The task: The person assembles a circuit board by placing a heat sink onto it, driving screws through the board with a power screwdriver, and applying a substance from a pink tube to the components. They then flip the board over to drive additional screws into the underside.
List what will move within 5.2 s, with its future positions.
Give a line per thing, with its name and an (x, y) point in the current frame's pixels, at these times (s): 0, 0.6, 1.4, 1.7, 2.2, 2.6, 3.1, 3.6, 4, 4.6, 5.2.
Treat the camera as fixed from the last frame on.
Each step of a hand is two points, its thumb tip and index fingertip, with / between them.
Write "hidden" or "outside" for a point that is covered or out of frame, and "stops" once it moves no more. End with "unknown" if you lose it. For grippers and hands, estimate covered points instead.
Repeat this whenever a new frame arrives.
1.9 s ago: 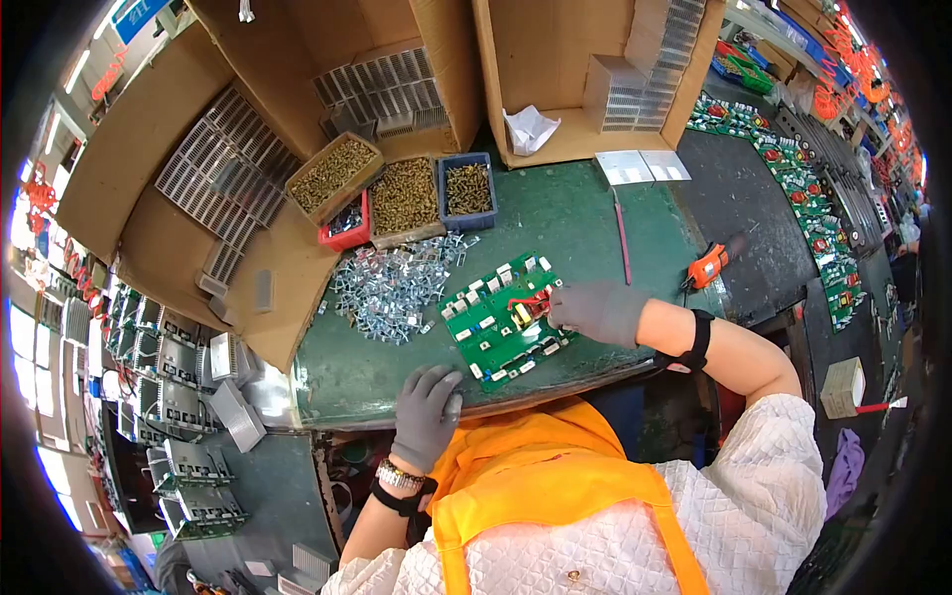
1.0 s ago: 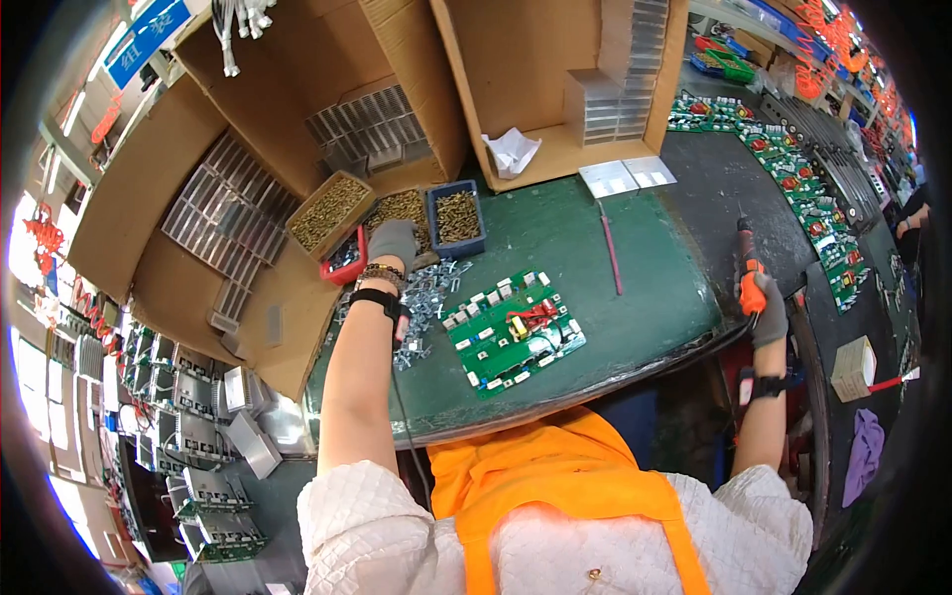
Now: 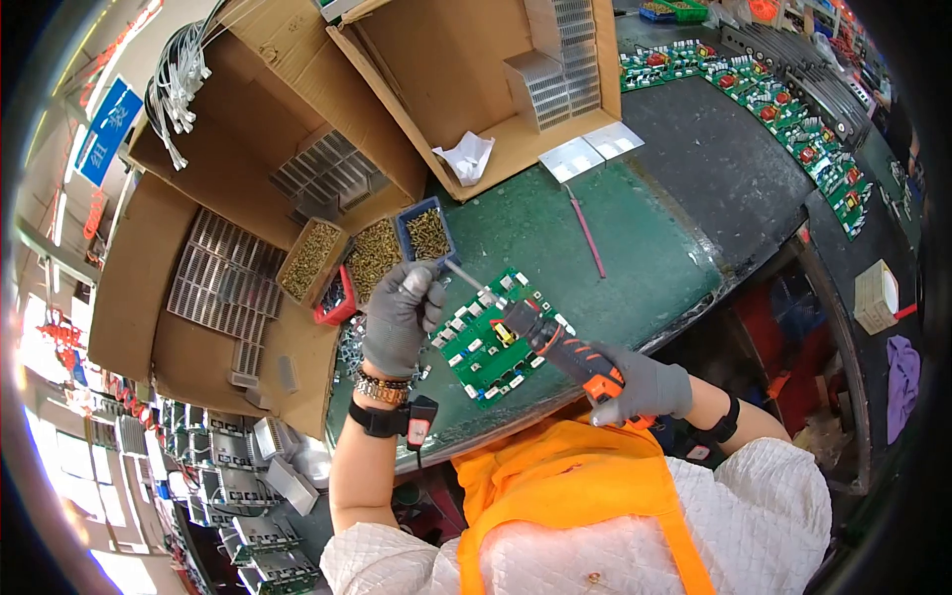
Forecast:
green circuit board: (495, 339) (495, 339) (495, 339) (495, 339) (495, 339) (495, 339) (506, 320) stops
orange and black power screwdriver: (573, 357) (596, 347) (680, 267) (705, 236) (702, 250) (629, 287) (574, 299) (585, 290) (585, 290) (590, 290) (587, 321)
large aluminium heat sink: (571, 159) (571, 159) (571, 159) (581, 155) (531, 162) (471, 330) (507, 343) (512, 341) stops
brass screw: hidden hidden (607, 152) (677, 131) (675, 131) (571, 158) (499, 179) (521, 169) (518, 169) (530, 172) (522, 208)
left hand: (421, 273)/(434, 271) (461, 248)/(472, 259) (559, 197)/(532, 159) (579, 186)/(557, 137) (552, 202)/(514, 155) (491, 372)/(440, 298) (526, 384)/(481, 325) (531, 379)/(489, 322) (530, 377)/(490, 322) (532, 379)/(496, 326) (534, 378)/(497, 326)
right hand: (591, 422)/(575, 360) (611, 420)/(593, 354) (667, 328)/(652, 288) (694, 289)/(682, 290) (692, 292)/(671, 284) (636, 337)/(612, 299) (579, 353)/(558, 302) (593, 342)/(567, 292) (592, 342)/(567, 291) (592, 342)/(570, 293) (585, 377)/(593, 322)

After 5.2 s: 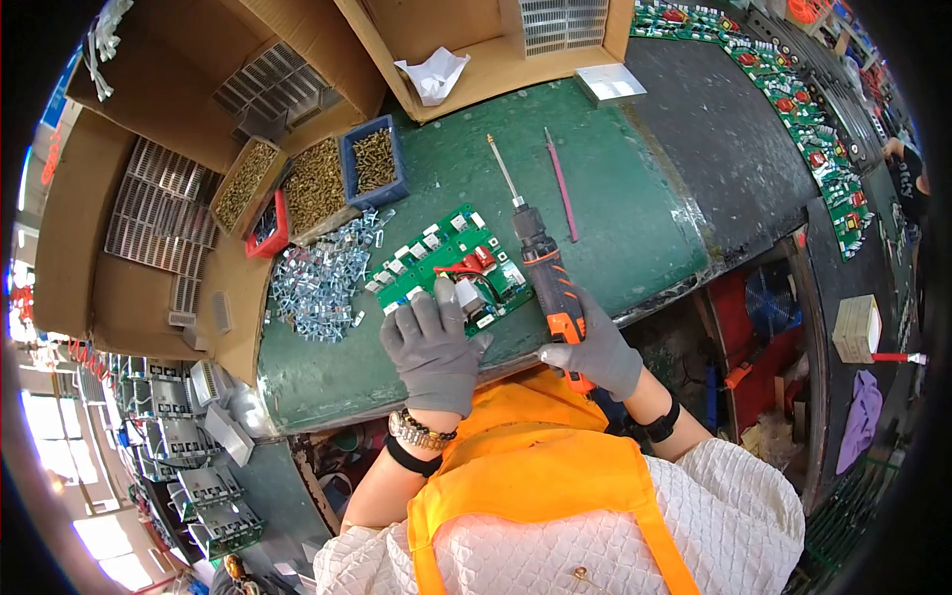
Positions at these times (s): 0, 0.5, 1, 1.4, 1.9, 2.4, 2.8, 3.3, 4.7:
green circuit board: (454, 268) (454, 268) (437, 277) (488, 282) (420, 225) (419, 224) (417, 225) (423, 238) (420, 248)
orange and black power screwdriver: (552, 290) (577, 285) (577, 295) (615, 289) (568, 341) (550, 336) (546, 344) (552, 223) (479, 167)
large aluminium heat sink: (464, 297) (460, 301) (440, 307) (475, 297) (388, 184) (390, 182) (389, 183) (395, 194) (392, 208)
brass screw: (489, 138) (549, 128) (523, 111) (572, 109) (460, 202) (439, 211) (435, 208) hidden hidden
left hand: (480, 342)/(441, 279) (478, 345)/(434, 288) (447, 342)/(416, 300) (477, 351)/(446, 270) (404, 242)/(388, 172) (400, 241)/(385, 171) (398, 237)/(385, 174) (413, 255)/(390, 179) (295, 110)/(307, 117)
right hand: (540, 354)/(557, 285) (580, 327)/(552, 295) (605, 351)/(554, 298) (650, 328)/(593, 288) (574, 419)/(576, 338) (560, 406)/(553, 341) (565, 408)/(539, 361) (545, 315)/(547, 234) (482, 256)/(474, 181)

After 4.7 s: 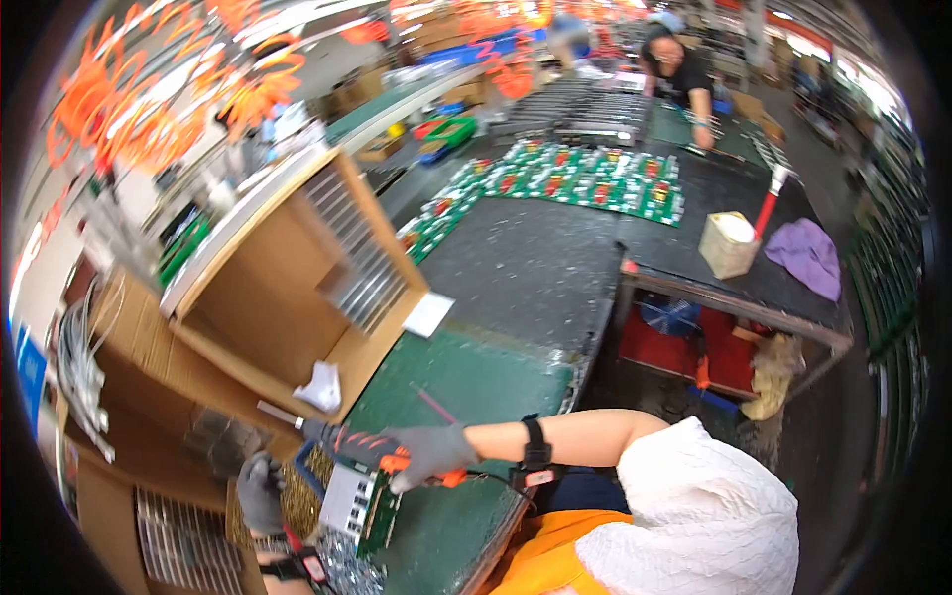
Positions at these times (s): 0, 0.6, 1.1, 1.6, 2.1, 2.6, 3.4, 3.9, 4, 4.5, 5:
green circuit board: (381, 509) (381, 509) (381, 509) (381, 509) (381, 509) (370, 498) (364, 498) (366, 498) (364, 500) (368, 520) (374, 528)
orange and black power screwdriver: (372, 451) (364, 454) (365, 455) (368, 455) (363, 453) (415, 472) (473, 548) (457, 568) (455, 568) (427, 480) (378, 471)
large aluminium heat sink: (347, 498) (347, 498) (347, 498) (347, 498) (347, 498) (338, 488) (331, 484) (333, 482) (332, 484) (335, 503) (342, 519)
left hand: (258, 459)/(266, 460) (240, 420)/(257, 429) (240, 414)/(255, 424) (245, 425)/(252, 418) (297, 447)/(304, 436) (356, 511)/(337, 478) (355, 506)/(336, 471) (357, 507)/(335, 467) (355, 505)/(337, 473) (359, 533)/(336, 487) (311, 511)/(301, 498)
right hand: (401, 494)/(378, 456) (404, 493)/(376, 457) (404, 493)/(376, 458) (404, 494)/(375, 460) (399, 493)/(368, 452) (441, 521)/(415, 464) (503, 581)/(478, 540) outside/(475, 583) outside/(475, 583) (460, 530)/(435, 484) (410, 515)/(378, 474)

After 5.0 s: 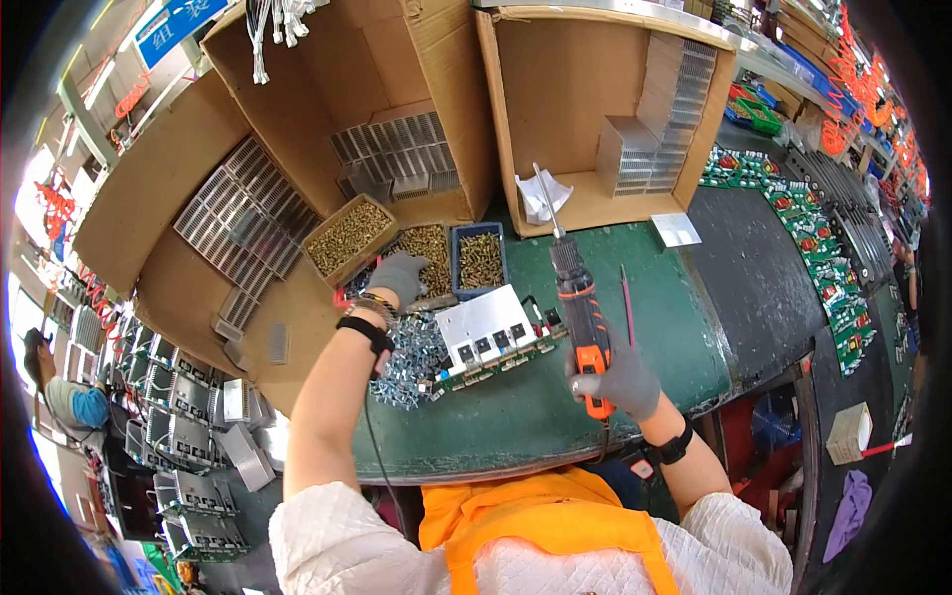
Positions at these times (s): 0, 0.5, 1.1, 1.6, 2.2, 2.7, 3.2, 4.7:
small aluminium heat sink: (278, 344) (278, 344) (278, 344) hidden hidden (278, 342) (331, 291) (559, 312)
brass screw: hidden hidden hidden (458, 222) (467, 210) (482, 201) (551, 168) (578, 165)
left hand: (423, 285)/(423, 266) (431, 253)/(425, 250) (452, 206)/(458, 207) (457, 216)/(456, 224) (299, 274)/(296, 266) (280, 339)/(266, 339) (313, 278)/(315, 267) (555, 363)/(553, 287)
right hand: (572, 386)/(572, 320) (577, 387)/(577, 317) (580, 387)/(578, 311) (582, 392)/(576, 316) (584, 397)/(581, 323) (582, 398)/(584, 318) (578, 398)/(577, 360) (580, 395)/(571, 343)

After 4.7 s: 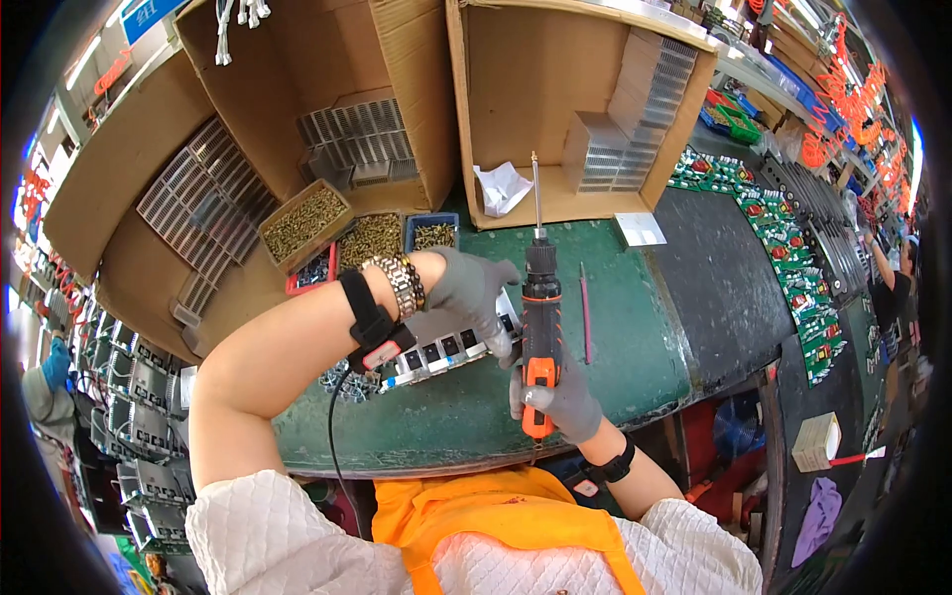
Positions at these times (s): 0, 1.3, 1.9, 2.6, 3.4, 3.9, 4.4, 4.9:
orange and black power screwdriver: (541, 335) (576, 443) (576, 447) (580, 450) (581, 449) (579, 451) (596, 444) (542, 338)
large aluminium heat sink: (442, 333) (417, 327) (420, 330) (430, 334) (426, 340) (427, 340) (432, 340) (437, 329)
brass screw: (534, 156) (514, 337) (515, 333) (518, 337) (518, 337) (519, 337) hidden hidden
left hand: (500, 362)/(504, 282) (488, 341)/(497, 289) (483, 336)/(503, 286) (502, 335)/(502, 293) (501, 346)/(494, 286) (508, 346)/(498, 292) (514, 353)/(502, 296) (386, 246)/(390, 221)
right hand: (525, 397)/(519, 341) (579, 497)/(574, 436) (575, 501)/(573, 442) (574, 507)/(580, 441) (577, 501)/(581, 440) (576, 505)/(574, 446) (589, 504)/(586, 434) (530, 411)/(528, 338)

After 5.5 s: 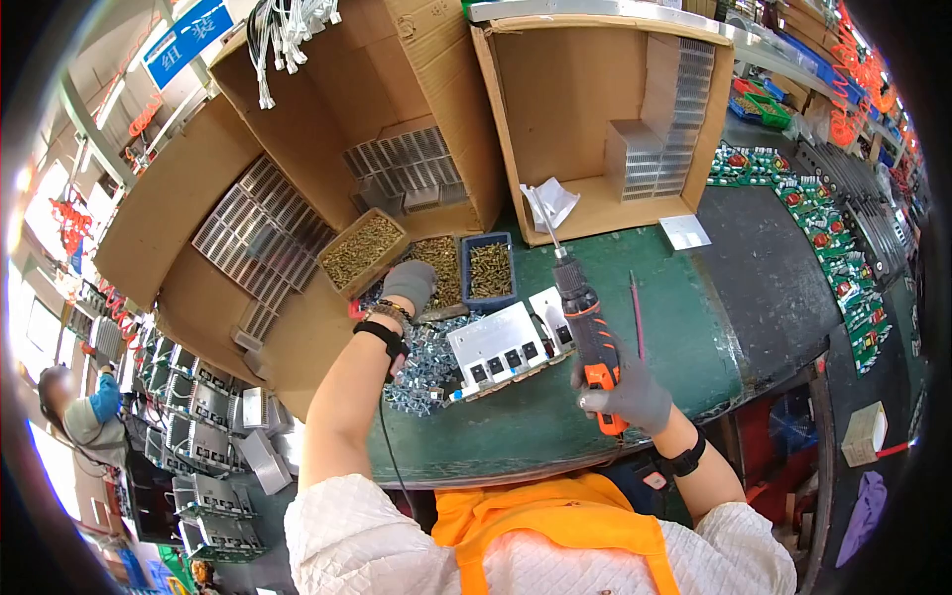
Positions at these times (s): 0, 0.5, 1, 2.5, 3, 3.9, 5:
orange and black power screwdriver: (591, 336) (579, 332) (581, 339) (648, 394) (620, 446) (618, 464) (604, 467)
large aluminium heat sink: (495, 344) (495, 344) (495, 344) (473, 345) (471, 327) (493, 343) (499, 348)
brass screw: hidden hidden hidden (596, 246) (548, 339) (558, 355) (557, 356)
left hand: (427, 288)/(429, 279) (458, 247)/(460, 241) (465, 234)/(468, 230) (528, 360)/(533, 270) (540, 332)/(541, 275) (550, 294)/(545, 304) (558, 298)/(546, 311)
right hand: (579, 403)/(581, 337) (584, 396)/(586, 324) (591, 406)/(582, 334) (637, 458)/(641, 391) (617, 499)/(619, 439) (617, 518)/(608, 463) (604, 523)/(593, 477)

